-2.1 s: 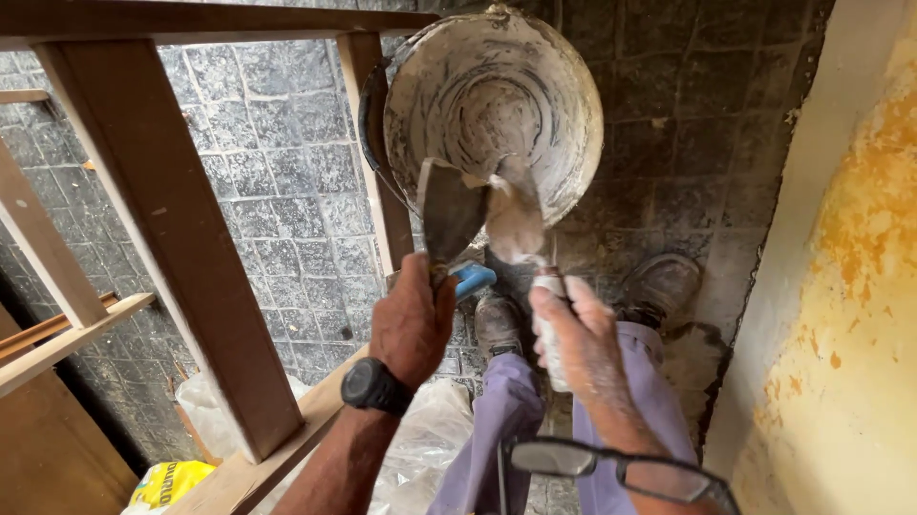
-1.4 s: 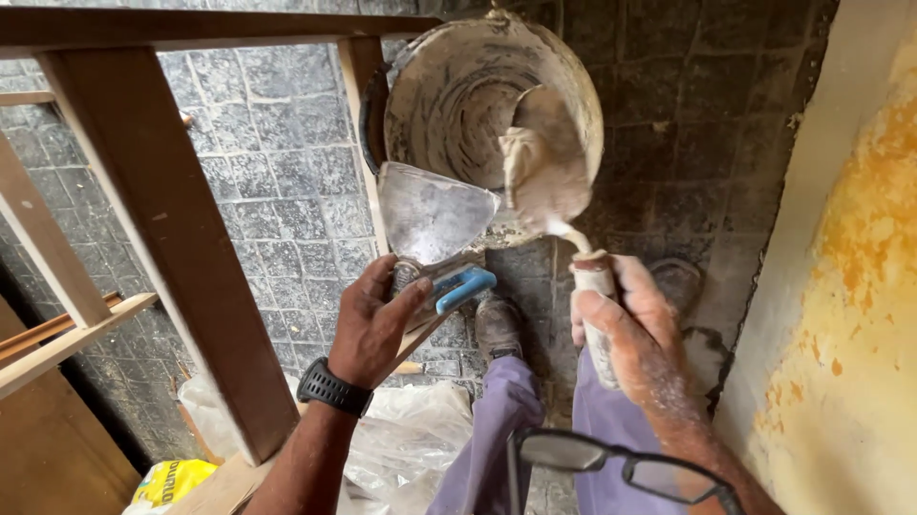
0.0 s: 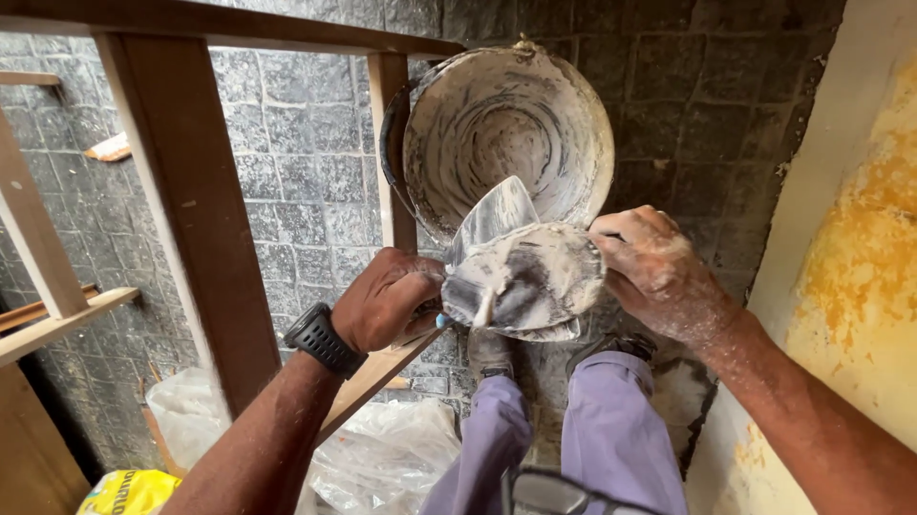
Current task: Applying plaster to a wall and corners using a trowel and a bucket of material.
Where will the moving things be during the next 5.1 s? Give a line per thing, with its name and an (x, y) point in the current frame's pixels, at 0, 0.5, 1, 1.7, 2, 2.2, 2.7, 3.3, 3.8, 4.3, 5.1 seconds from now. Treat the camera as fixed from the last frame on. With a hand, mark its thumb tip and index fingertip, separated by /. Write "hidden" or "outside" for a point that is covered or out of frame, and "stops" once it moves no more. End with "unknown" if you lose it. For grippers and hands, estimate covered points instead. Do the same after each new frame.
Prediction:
plaster-coated bucket: (506, 147) (506, 147) (506, 147) (501, 150) (510, 156) (535, 192) (550, 415) outside outside outside outside
wide metal putty knife: (496, 222) (467, 252) (473, 302) (366, 146) (376, 145) (379, 175) (274, 366) outside outside outside outside
rounded mason's trowel: (526, 276) (643, 211) (602, 274) (631, 201) (649, 182) (698, 215) (834, 369) outside outside outside outside
left hand: (448, 279)/(426, 319) (405, 268)/(397, 305) (412, 311)/(417, 339) (401, 195)/(381, 194) (404, 203)/(388, 202) (417, 241)/(396, 237) (314, 482)/(310, 414) outside outside outside outside
right hand: (593, 262)/(589, 247) (673, 278)/(666, 256) (657, 287)/(672, 318) (570, 220)/(610, 225) (569, 239)/(608, 224) (595, 276)/(657, 254) (715, 483)/(747, 442) outside outside outside outside

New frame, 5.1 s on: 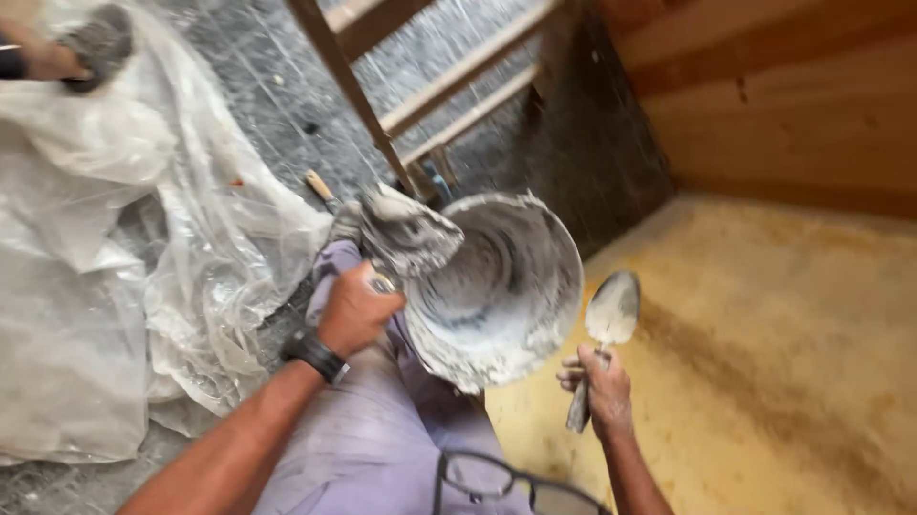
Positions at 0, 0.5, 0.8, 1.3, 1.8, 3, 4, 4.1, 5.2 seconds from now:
plaster-coated bucket: (491, 290) (452, 258) (474, 266) (506, 269) (485, 264) (473, 248) (473, 254) (477, 258) (544, 276)
wide metal putty knife: (405, 236) (413, 168) (446, 165) (499, 173) (505, 179) (506, 177) (492, 184) (495, 190) (521, 200)
rounded mason's trowel: (610, 318) (506, 322) (489, 285) (461, 275) (465, 278) (480, 268) (472, 279) (478, 280) (422, 257)
left hand: (396, 294)/(388, 292) (373, 222)/(355, 216) (398, 215)/(390, 201) (449, 219)/(439, 200) (447, 209)/(435, 190) (435, 194)/(425, 177) (435, 205)/(424, 187) (431, 206)/(420, 192) (455, 209)/(452, 205)
right hand: (582, 348)/(582, 354) (511, 387)/(496, 378) (461, 315)/(454, 329) (435, 287)/(434, 284) (464, 307)/(475, 299) (482, 312)/(489, 295) (463, 318)/(466, 318) (467, 314)/(471, 314) (428, 285)/(426, 290)

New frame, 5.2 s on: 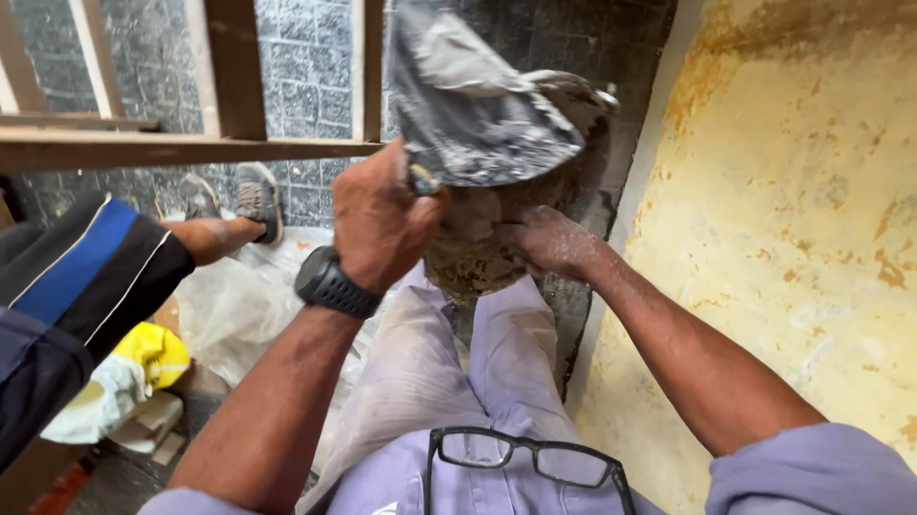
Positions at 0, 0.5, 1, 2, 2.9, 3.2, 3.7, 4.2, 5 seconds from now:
plaster-coated bucket: (516, 193) (539, 133) (561, 144) (552, 111) (519, 73) stops
wide metal putty knife: (473, 112) (354, 71) (382, 79) (481, 68) (466, 27) (518, 81) (597, 167) (594, 194) (570, 117)
rounded mason's trowel: (476, 217) (532, 168) (515, 172) (556, 192) (571, 182) (634, 146) (737, 153) (783, 200) (789, 238)
left hand: (429, 180)/(420, 182) (376, 160)/(365, 161) (396, 169)/(388, 165) (483, 115)/(480, 103) (460, 64)/(442, 64) (495, 124)/(467, 112) (523, 215)/(499, 203) (509, 247)/(476, 243) (483, 221)/(447, 210)
right hand: (501, 234)/(504, 239) (543, 202)/(536, 210) (545, 223)/(535, 222) (556, 239)/(548, 236) (570, 234)/(562, 226) (631, 232)/(620, 209) (694, 288)/(691, 246) (740, 355)/(740, 298) (762, 333)/(804, 311)

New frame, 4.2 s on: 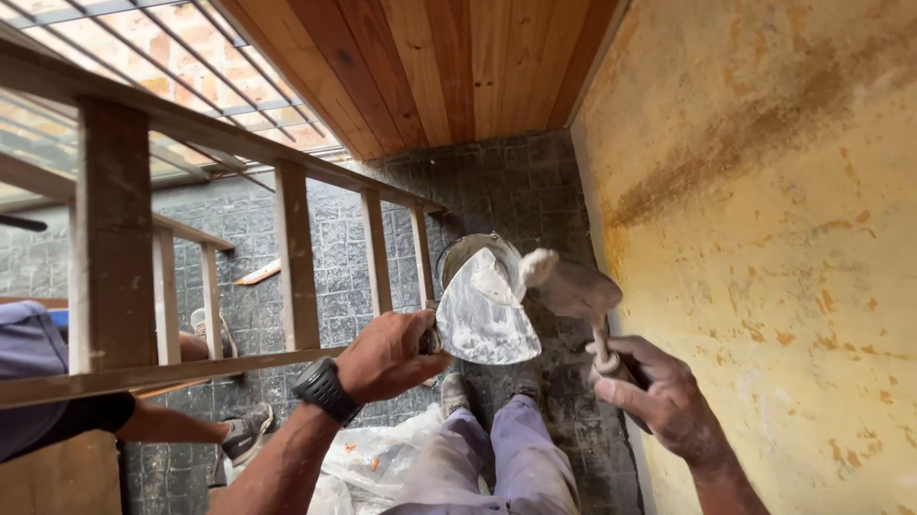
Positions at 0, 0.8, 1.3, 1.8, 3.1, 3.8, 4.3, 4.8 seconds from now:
wide metal putty knife: (481, 315) (441, 280) (451, 324) (443, 323) (455, 338) (449, 356) (425, 345) (465, 305)
rounded mason's trowel: (576, 292) (605, 312) (513, 244) (513, 290) (533, 345) (559, 388) (543, 331) (487, 291)
left hand: (446, 356)/(422, 355) (415, 336)/(396, 335) (397, 346)/(382, 345) (396, 354)/(376, 359) (429, 382)/(403, 381) (421, 390)/(412, 389) (424, 382)/(412, 385) (464, 332)/(465, 336)
right hand: (599, 387)/(590, 353) (626, 375)/(633, 351) (587, 313)/(589, 282) (576, 356)/(578, 328) (569, 385)/(572, 371) (613, 396)/(606, 413) (534, 347)/(549, 350) (496, 305)/(502, 317)

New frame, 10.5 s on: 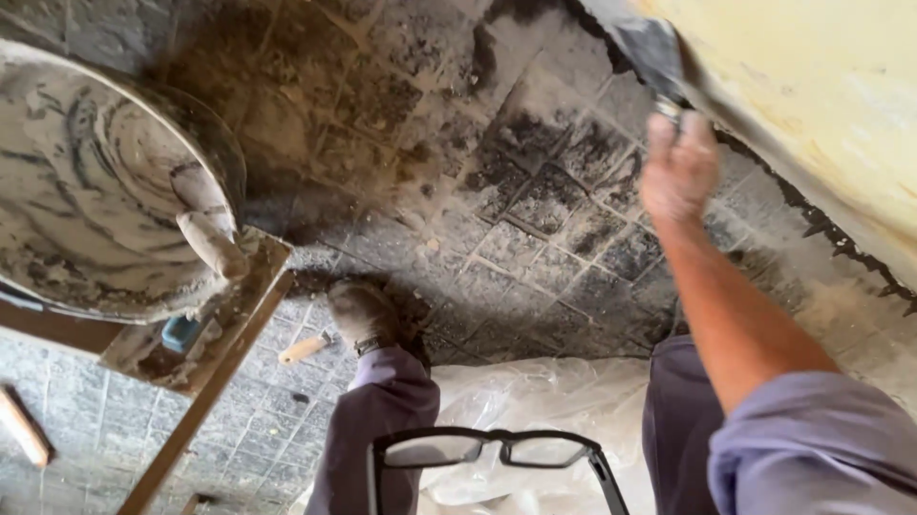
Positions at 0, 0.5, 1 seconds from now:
wide metal putty knife: (652, 60) (828, 211) (702, 227)
right hand: (665, 118)/(666, 130) (860, 283)/(830, 288) (695, 298)/(721, 289)

